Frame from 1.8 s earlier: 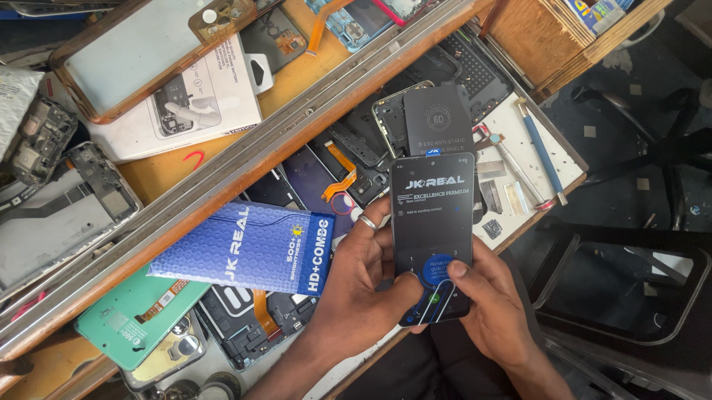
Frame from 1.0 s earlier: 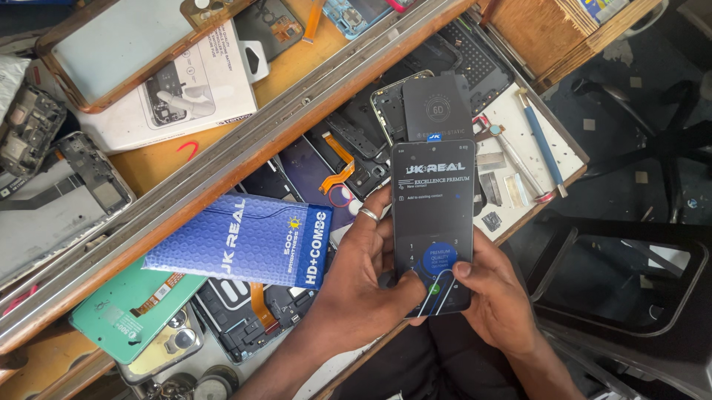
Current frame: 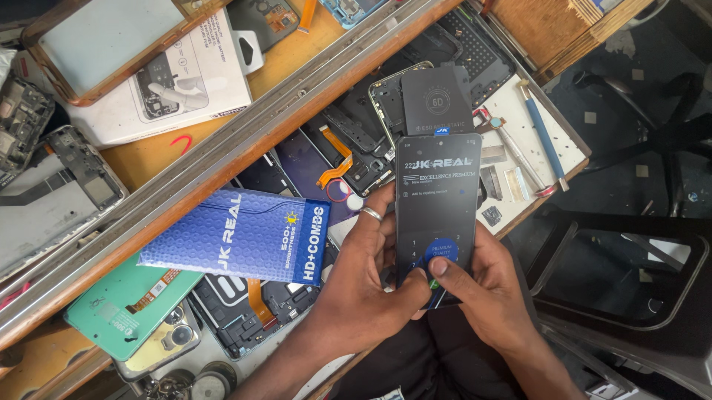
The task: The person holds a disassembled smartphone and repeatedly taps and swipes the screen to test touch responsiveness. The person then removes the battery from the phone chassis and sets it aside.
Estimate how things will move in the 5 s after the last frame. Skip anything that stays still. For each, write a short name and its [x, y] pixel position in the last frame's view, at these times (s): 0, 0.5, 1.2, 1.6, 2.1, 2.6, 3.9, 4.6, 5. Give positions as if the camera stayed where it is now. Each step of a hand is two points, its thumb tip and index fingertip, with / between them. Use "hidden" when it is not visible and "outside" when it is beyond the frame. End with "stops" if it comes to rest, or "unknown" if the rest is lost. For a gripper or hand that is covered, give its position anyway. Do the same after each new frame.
left hand: [422, 283]/[412, 181] [426, 272]/[414, 181] [414, 258]/[403, 181] [412, 264]/[401, 181] [411, 265]/[404, 181] [411, 249]/[403, 184] [428, 253]/[405, 188] [427, 259]/[403, 186] [437, 256]/[404, 191]
right hand: [439, 259]/[431, 222] [446, 242]/[430, 220] [458, 254]/[430, 221] [451, 285]/[428, 224] [450, 287]/[428, 228] [456, 287]/[426, 226] [453, 290]/[432, 226] [454, 270]/[430, 223] [442, 299]/[427, 222]

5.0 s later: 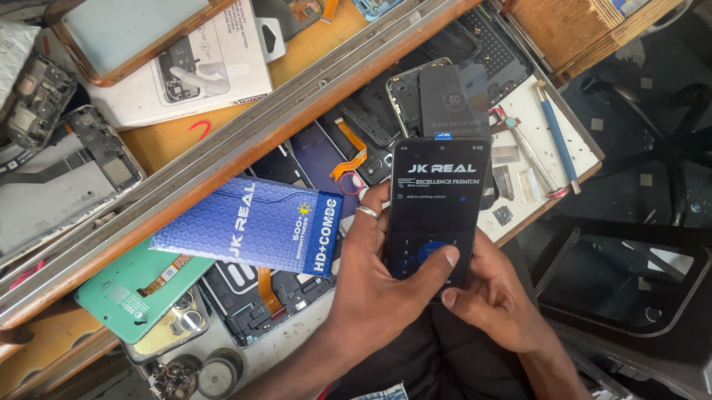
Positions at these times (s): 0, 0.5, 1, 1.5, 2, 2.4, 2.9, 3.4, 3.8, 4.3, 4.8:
left hand: [449, 252]/[419, 186] [448, 253]/[418, 191] [426, 263]/[424, 182] [427, 264]/[425, 183] [433, 270]/[426, 186] stops
right hand: [450, 296]/[437, 220] [445, 301]/[434, 226] [456, 281]/[443, 222] [455, 276]/[441, 223] [450, 254]/[441, 223] [466, 251]/[442, 221] [473, 249]/[444, 215] [481, 252]/[447, 219] [449, 266]/[441, 225] [449, 267]/[441, 226] [467, 261]/[444, 226]

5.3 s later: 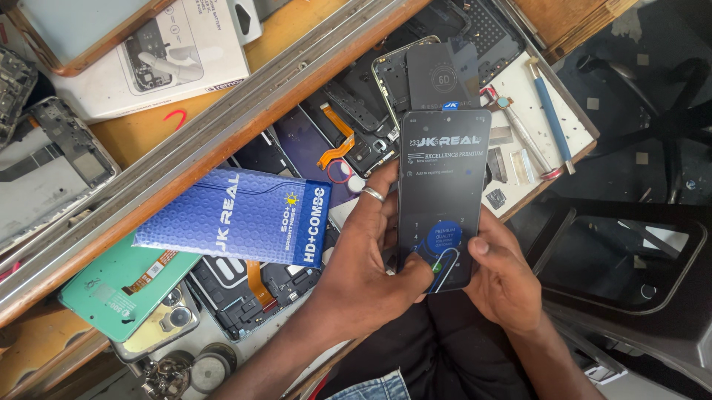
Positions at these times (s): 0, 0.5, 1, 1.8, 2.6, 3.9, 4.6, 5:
smartphone with JK REAL screen film: [441, 201] [440, 202] [437, 202] [436, 204] [434, 205] [435, 207] [428, 209] [440, 206]
left hand: [423, 267]/[411, 154] [422, 267]/[405, 157] [434, 263]/[411, 153] [441, 260]/[409, 156] [430, 252]/[411, 157] [416, 235]/[413, 170] [431, 235]/[409, 172] [434, 249]/[420, 174]
right hand: [480, 238]/[441, 200] [468, 249]/[439, 203] [459, 261]/[437, 205] [464, 260]/[439, 207] [457, 277]/[435, 203] [452, 272]/[433, 209] [449, 279]/[432, 214] [463, 231]/[437, 206]

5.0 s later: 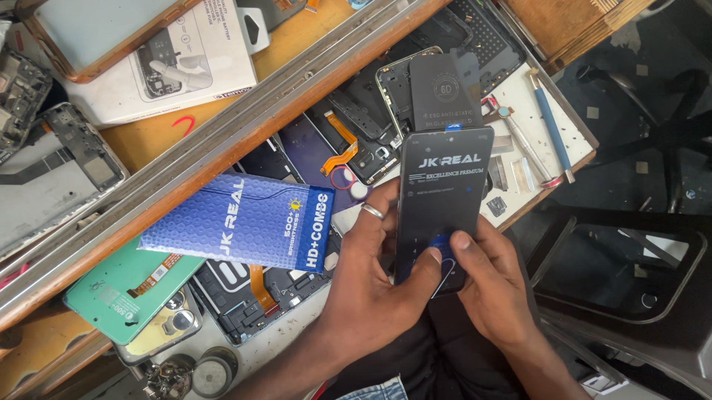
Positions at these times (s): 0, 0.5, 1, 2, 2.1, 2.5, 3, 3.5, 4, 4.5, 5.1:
left hand: [435, 255]/[421, 180] [427, 261]/[419, 177] [423, 258]/[419, 175] [434, 266]/[416, 173] [432, 269]/[416, 173] [428, 258]/[420, 176] [422, 249]/[419, 177] [418, 255]/[409, 171] [420, 260]/[415, 170] [421, 260]/[416, 174] [421, 256]/[418, 176]
right hand: [464, 237]/[438, 212] [468, 236]/[439, 209] [450, 249]/[435, 217] [437, 264]/[434, 219] [439, 260]/[435, 218] [449, 245]/[438, 216] [467, 230]/[435, 211] [453, 258]/[434, 214] [460, 281]/[433, 216] stops

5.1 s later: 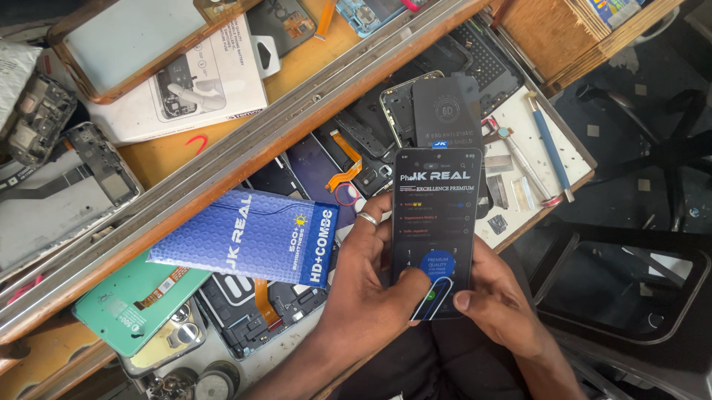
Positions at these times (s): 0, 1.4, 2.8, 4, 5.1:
smartphone with JK REAL screen film: [434, 233] [414, 268] [391, 237] [396, 231] [415, 227]
left hand: [421, 274]/[419, 195] [433, 250]/[433, 219] [375, 208]/[392, 190] [341, 205]/[388, 190] [335, 202]/[406, 183]
right hand: [460, 299]/[432, 234] [454, 261]/[460, 247] [459, 278]/[449, 229] [423, 299]/[423, 216] [436, 284]/[457, 203]

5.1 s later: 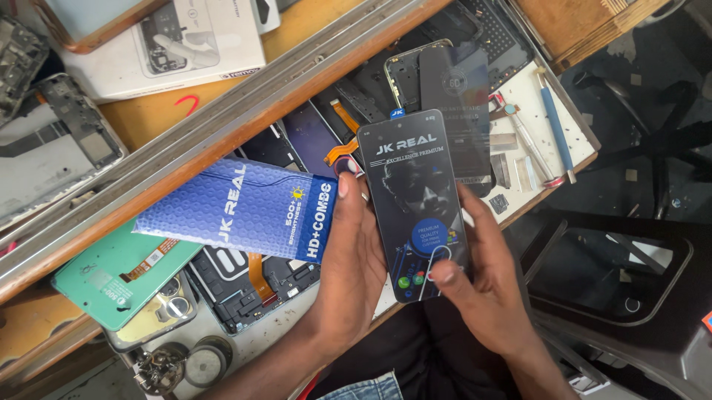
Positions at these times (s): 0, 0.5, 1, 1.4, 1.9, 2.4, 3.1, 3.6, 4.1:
smartphone with JK REAL screen film: [416, 206] [408, 199] [412, 200] [411, 201] [423, 212] [436, 224] [453, 246] [449, 242] [442, 240]
left hand: [336, 176]/[408, 160] [331, 174]/[387, 149] [339, 175]/[398, 157] [337, 176]/[397, 156] [351, 185]/[406, 167] [374, 193]/[417, 179] [398, 221]/[436, 194] [385, 213]/[442, 202] [371, 205]/[448, 197]
right hand: [435, 264]/[458, 183] [410, 342]/[417, 278] [398, 330]/[402, 276] [400, 328]/[402, 278] [406, 303]/[403, 250] [425, 276]/[416, 218] [456, 234]/[447, 177] [492, 225]/[476, 170] [507, 229]/[490, 176]

